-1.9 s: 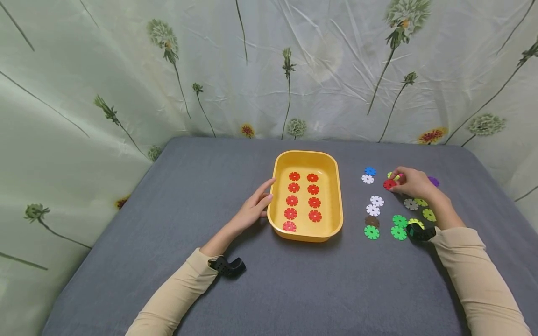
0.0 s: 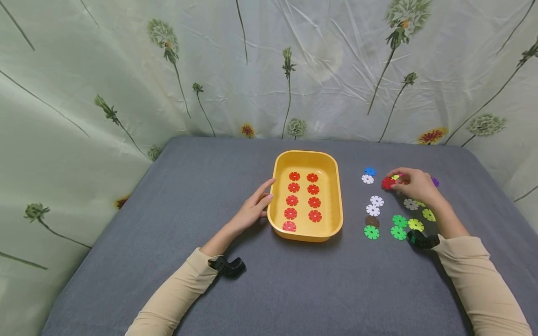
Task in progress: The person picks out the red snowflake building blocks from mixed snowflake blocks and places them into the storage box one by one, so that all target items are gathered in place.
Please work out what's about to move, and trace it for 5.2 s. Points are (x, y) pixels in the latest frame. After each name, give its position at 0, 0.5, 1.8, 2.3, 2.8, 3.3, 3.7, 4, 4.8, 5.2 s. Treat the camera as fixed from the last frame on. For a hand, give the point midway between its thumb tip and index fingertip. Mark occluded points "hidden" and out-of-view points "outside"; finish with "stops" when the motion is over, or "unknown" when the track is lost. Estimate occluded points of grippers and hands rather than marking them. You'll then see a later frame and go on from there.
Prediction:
red snowflake block: (388, 184) (386, 183) (366, 179) (359, 182) (354, 184) (346, 187) (340, 189) (337, 191) (323, 209) (321, 213)
right hand: (389, 183) (386, 183) (370, 180) (363, 182) (356, 183) (349, 185) (342, 189) (338, 191) (324, 207) (320, 211)

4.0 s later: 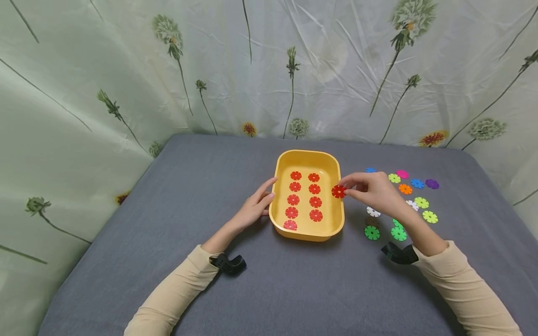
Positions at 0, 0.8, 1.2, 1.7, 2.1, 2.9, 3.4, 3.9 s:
red snowflake block: (339, 191) (325, 208) (323, 213) (320, 217) (320, 221) (317, 227) (316, 229) hidden
right hand: (340, 191) (326, 207) (322, 211) (319, 215) (315, 221) (313, 225) (313, 226) unknown

